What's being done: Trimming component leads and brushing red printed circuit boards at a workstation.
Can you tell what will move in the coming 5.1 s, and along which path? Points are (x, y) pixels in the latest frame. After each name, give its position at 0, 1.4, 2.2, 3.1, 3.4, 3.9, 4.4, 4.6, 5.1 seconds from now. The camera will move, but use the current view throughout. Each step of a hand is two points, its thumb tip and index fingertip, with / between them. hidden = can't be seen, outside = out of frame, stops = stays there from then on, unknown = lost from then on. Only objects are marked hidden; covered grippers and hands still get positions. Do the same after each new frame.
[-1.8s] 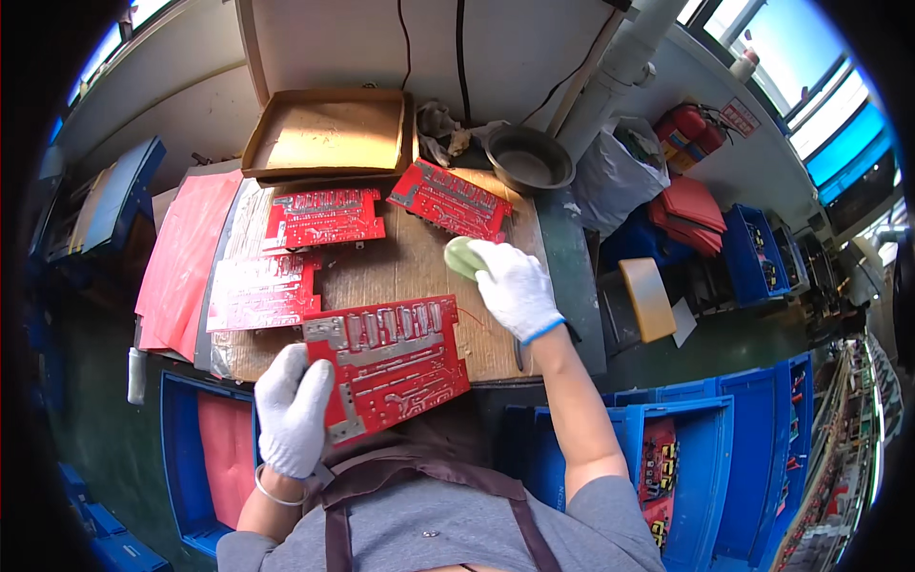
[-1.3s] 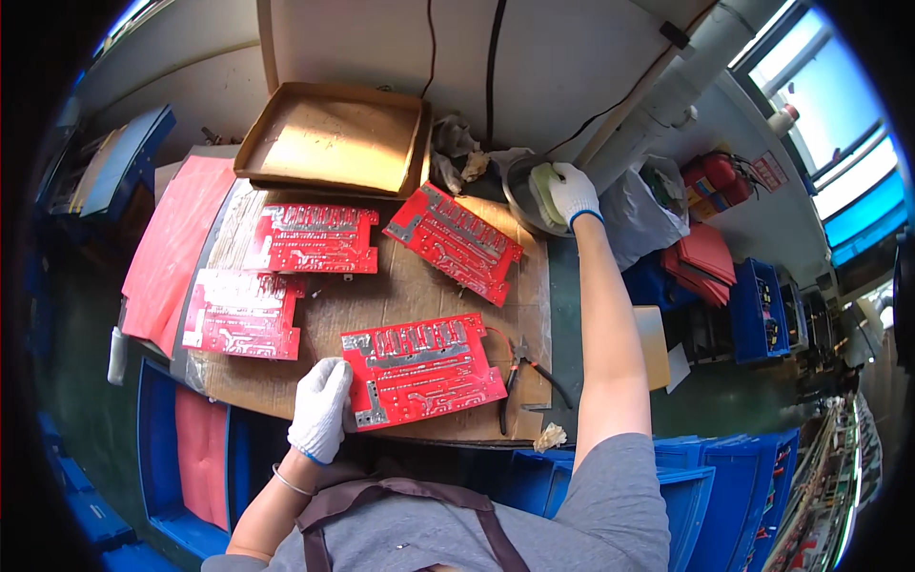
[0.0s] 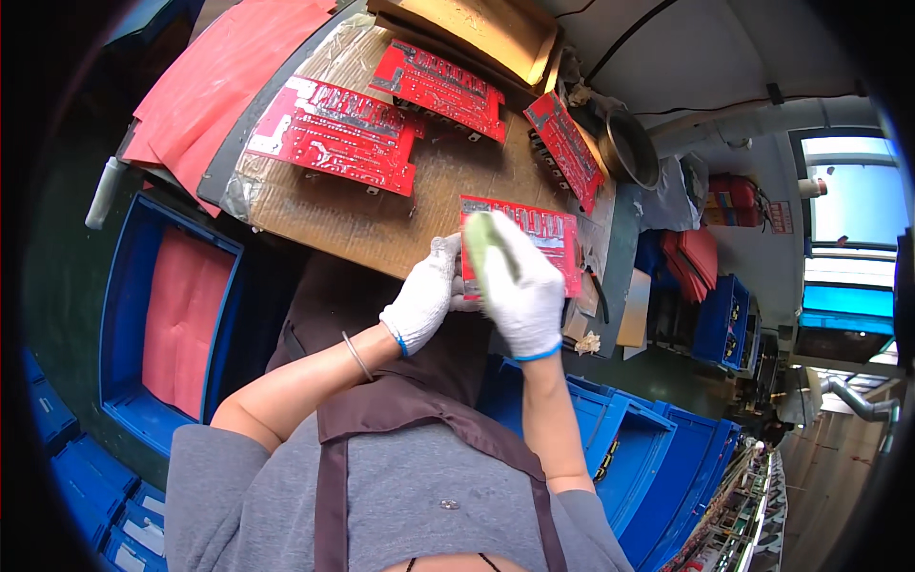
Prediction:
red circuit board: (520, 250) (519, 252) (506, 260) (510, 262) (509, 258) (503, 257) (507, 257) (508, 259) (513, 262)
green brush with white bristles: (483, 252) (462, 257) (542, 225) (553, 246) (591, 253) (541, 265) (497, 300) (582, 303) (594, 328)
left hand: (438, 239)/(460, 242) (430, 247)/(457, 250) (457, 271)/(459, 244) (457, 280)/(462, 263) (445, 276)/(449, 263) (436, 275)/(443, 259) (440, 268)/(441, 250) (453, 273)/(454, 259) (452, 274)/(452, 260)
right hand: (492, 247)/(498, 213) (473, 268)/(474, 233) (545, 225)/(555, 201) (550, 247)/(565, 223) (600, 247)/(609, 231) (536, 269)/(550, 245) (489, 320)/(503, 293) (580, 303)/(595, 285) (602, 321)/(616, 303)

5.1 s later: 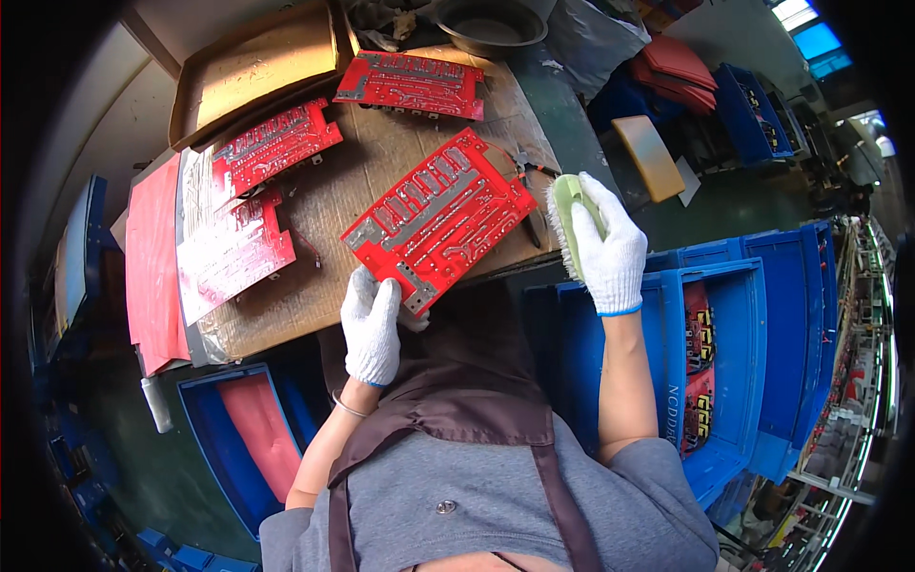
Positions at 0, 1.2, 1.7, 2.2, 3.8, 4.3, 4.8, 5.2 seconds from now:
green brush with white bristles: (570, 222) (470, 211) (569, 187) (467, 236) (516, 131) (524, 142) (504, 143) (519, 153)
right hand: (572, 209)/(576, 179) (470, 217)/(466, 186) (572, 168)/(576, 143) (470, 247)/(467, 214) (505, 188)/(499, 137) (512, 187)/(513, 143) (505, 185)/(493, 143) (508, 196)/(498, 162)

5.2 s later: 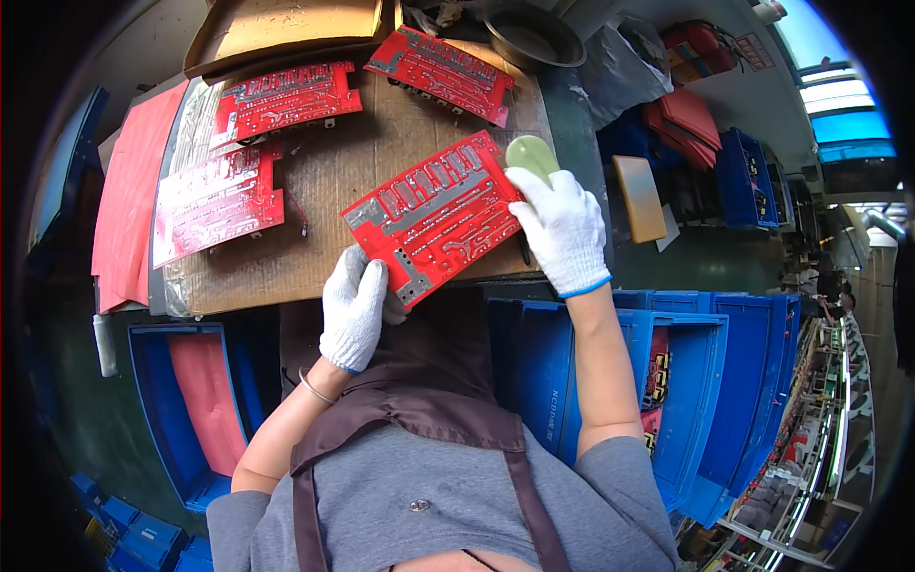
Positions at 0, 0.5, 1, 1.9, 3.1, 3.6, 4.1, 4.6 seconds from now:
red circuit board: (436, 219) (436, 218) (443, 216) (423, 224) stops
green brush with white bristles: (533, 169) (525, 230) (462, 229) (602, 189) (539, 189) (532, 195) (529, 191) (561, 219)
left hand: (374, 261)/(383, 254) (379, 262)/(382, 248) (381, 263)/(382, 247) (367, 267)/(360, 245) (368, 275)/(355, 249) stops
right hand: (511, 207)/(511, 173) (537, 230)/(534, 196) (466, 236)/(466, 202) (546, 228)/(578, 192) (528, 225)/(529, 212) (517, 235)/(527, 215) (524, 227)/(525, 215) (569, 204)/(583, 172)

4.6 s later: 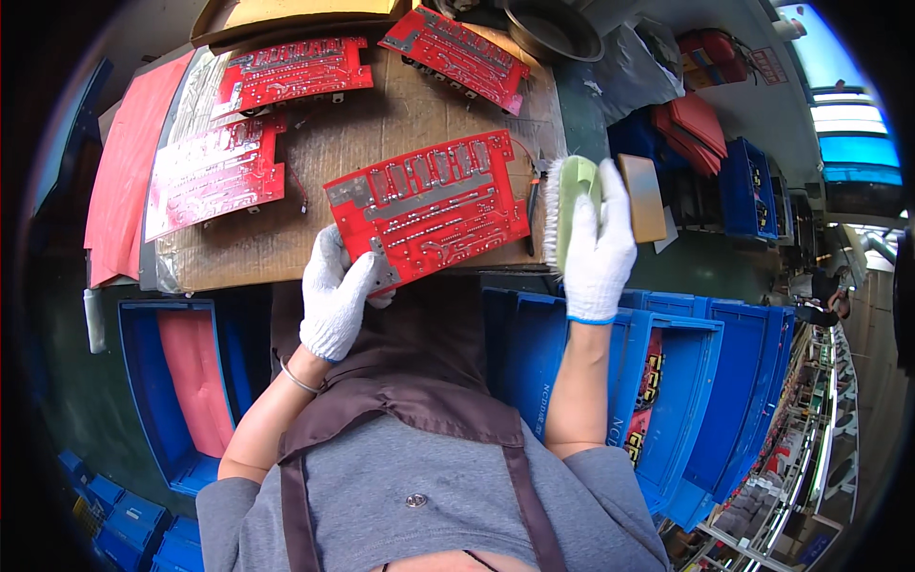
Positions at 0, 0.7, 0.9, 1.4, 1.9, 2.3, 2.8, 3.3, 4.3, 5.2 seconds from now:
green brush with white bristles: (573, 212) (555, 116) (591, 48) (570, 26) (476, 213) (506, 217) (363, 203) (496, 136) (432, 127) (538, 233)
left hand: (365, 254)/(354, 227) (365, 258)/(360, 233) (371, 254)/(368, 230) (375, 257)/(367, 231) (391, 290)/(375, 221) (397, 285)/(382, 221) (400, 287)/(380, 215) (393, 279)/(380, 215) (394, 276)/(384, 215) (316, 216)/(380, 212)
right hand: (583, 198)/(599, 167) (561, 97)/(567, 73) (588, 22)/(597, 12) (559, 4)/outside (480, 210)/(477, 177) (496, 204)/(498, 175) (372, 213)/(357, 180) (497, 110)/(495, 91) (428, 112)/(425, 91) (542, 230)/(540, 200)

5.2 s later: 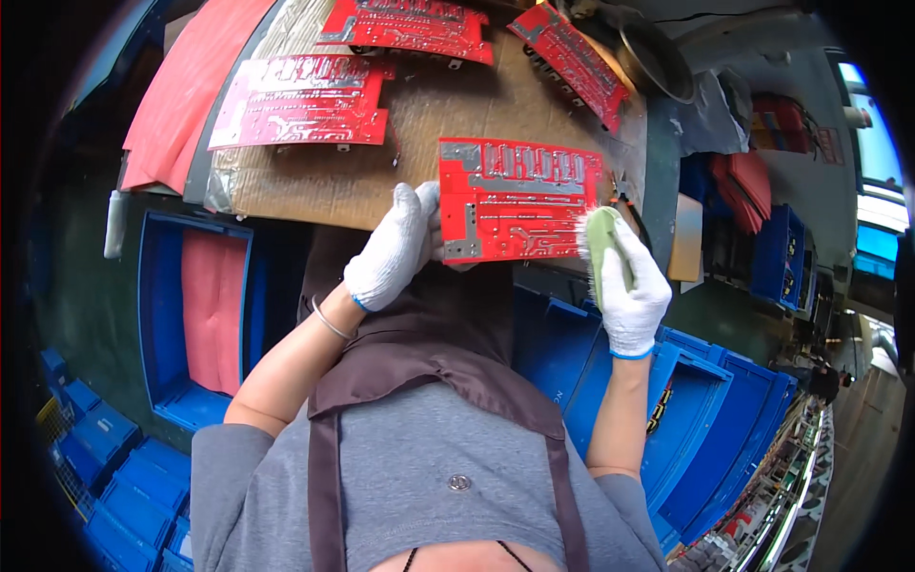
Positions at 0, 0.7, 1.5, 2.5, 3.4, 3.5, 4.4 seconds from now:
green brush with white bristles: (602, 253) (587, 223) (526, 185) stops
black and orange side cutters: (622, 204) (622, 204) (622, 204) (510, 304) (514, 301) (501, 311) (502, 309)
left hand: (397, 182)/(455, 194) (435, 210)/(452, 203) (444, 216)/(453, 207) stops
right hand: (606, 252)/(612, 223) (585, 242)/(584, 211) (580, 258)/(632, 205) (524, 348)/(525, 291) (531, 348)/(529, 289) (526, 350)/(521, 293) (518, 356)/(520, 296)

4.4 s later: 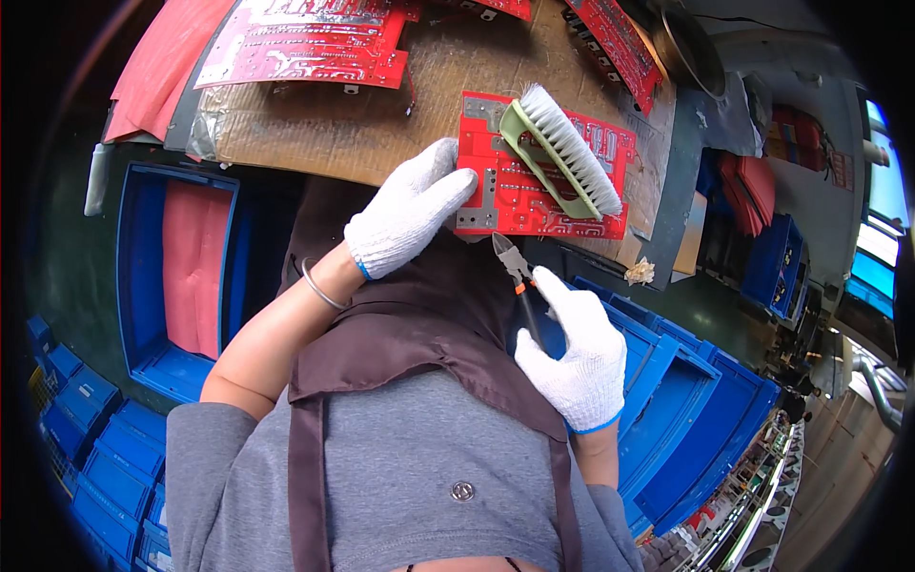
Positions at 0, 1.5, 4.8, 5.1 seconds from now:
red circuit board: (545, 169) (544, 168) (431, 175) (138, 250)
green brush with white bristles: (559, 153) (559, 153) (715, 177) (663, 114)
black and orange side cutters: (525, 287) (546, 268) hidden hidden
left hand: (469, 176)/(477, 160) (468, 178)/(476, 162) (325, 216)/(354, 160) (110, 333)/(109, 309)
right hand: (528, 337)/(539, 273) (544, 319)/(559, 255) (741, 172)/(756, 153) (702, 117)/(722, 87)

